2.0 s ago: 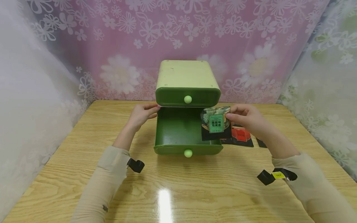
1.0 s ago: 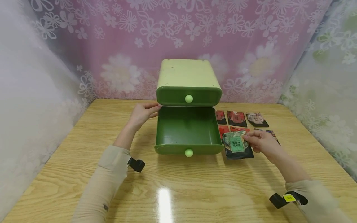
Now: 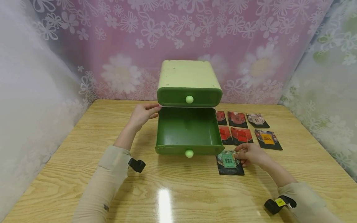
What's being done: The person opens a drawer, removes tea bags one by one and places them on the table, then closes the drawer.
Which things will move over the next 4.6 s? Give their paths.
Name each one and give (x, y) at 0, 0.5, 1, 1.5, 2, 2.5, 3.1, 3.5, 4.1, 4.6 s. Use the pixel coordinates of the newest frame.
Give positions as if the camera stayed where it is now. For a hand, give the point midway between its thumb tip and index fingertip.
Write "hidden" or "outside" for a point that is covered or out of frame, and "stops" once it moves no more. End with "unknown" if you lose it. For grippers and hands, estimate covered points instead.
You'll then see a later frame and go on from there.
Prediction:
green drawer with round knob: (189, 133) (189, 133) (189, 133) (189, 133) (189, 133) (189, 133) (189, 131) (189, 127) (189, 123) (188, 121)
right hand: (237, 153) (237, 154) (239, 150) (235, 143) (207, 162) (194, 158) (190, 155) (190, 146) (190, 136) (189, 133)

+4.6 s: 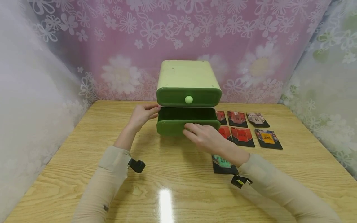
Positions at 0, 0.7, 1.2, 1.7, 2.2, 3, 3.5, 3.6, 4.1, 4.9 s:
green drawer with round knob: (188, 121) (188, 119) (187, 117) (187, 116) stops
right hand: (188, 133) (188, 127) (188, 124) (189, 122) (188, 120) (187, 122) (186, 134) (186, 134) (186, 133) (188, 143)

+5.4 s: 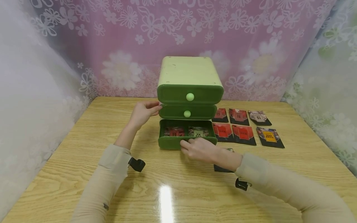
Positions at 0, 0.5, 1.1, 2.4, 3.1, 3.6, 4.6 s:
green drawer with round knob: (187, 135) (187, 138) (187, 142) stops
tea bag with pale yellow label: (198, 132) (198, 132) (198, 132) (198, 132) (198, 132) (198, 132) (197, 148)
right hand: (190, 148) (189, 153) (189, 160) (187, 168) (188, 159) (199, 140) (202, 144)

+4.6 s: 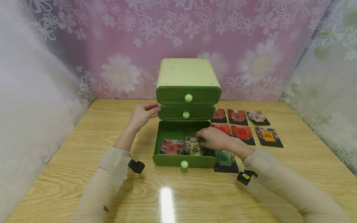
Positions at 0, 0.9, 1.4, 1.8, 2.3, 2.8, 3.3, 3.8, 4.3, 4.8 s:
tea bag with pale yellow label: (195, 147) (198, 143) (206, 135) (221, 131) (244, 139) (257, 158) (252, 158) (251, 158) (250, 159) (247, 161)
right hand: (201, 144) (206, 138) (217, 128) (233, 124) (254, 132) (261, 149) (254, 148) (252, 150) (251, 149) (248, 145)

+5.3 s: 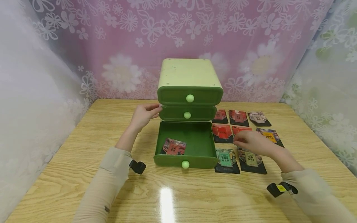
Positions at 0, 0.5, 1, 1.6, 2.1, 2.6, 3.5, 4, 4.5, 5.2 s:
tea bag with red label: (174, 147) (174, 147) (174, 147) (174, 147) (173, 148) (171, 148) (175, 145) (184, 139) (199, 135) (235, 136)
right hand: (236, 144) (216, 141) (199, 139) (184, 143) (180, 148) (179, 148) (183, 139) (192, 131) (208, 127) (245, 128)

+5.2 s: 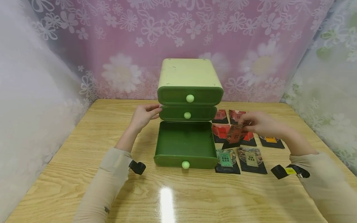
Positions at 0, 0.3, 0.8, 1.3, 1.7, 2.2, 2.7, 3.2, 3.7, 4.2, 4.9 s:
tea bag with red label: (235, 136) (260, 143) (282, 157) (279, 160) stops
right hand: (245, 129) (266, 136) (288, 148) (281, 153) (281, 153) unknown

